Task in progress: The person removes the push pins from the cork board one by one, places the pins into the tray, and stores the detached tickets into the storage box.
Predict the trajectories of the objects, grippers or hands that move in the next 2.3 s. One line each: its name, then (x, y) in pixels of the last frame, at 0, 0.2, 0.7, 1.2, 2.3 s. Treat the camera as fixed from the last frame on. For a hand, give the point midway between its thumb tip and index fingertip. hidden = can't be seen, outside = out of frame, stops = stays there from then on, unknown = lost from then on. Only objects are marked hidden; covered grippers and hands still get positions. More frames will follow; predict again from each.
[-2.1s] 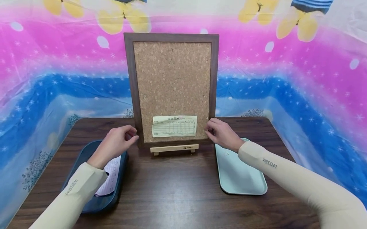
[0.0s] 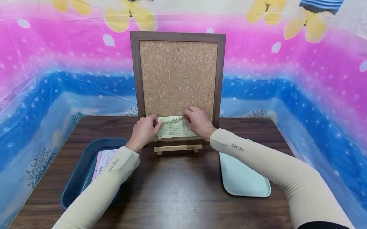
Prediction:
pale yellow paper ticket: (178, 127) (178, 127) (177, 128) (171, 125) (132, 130)
small clear push pin: (183, 118) (183, 118) (183, 120) (187, 121) (213, 127)
left hand: (158, 124) (158, 124) (158, 123) (152, 121) (110, 127)
right hand: (181, 119) (181, 119) (180, 122) (185, 122) (209, 129)

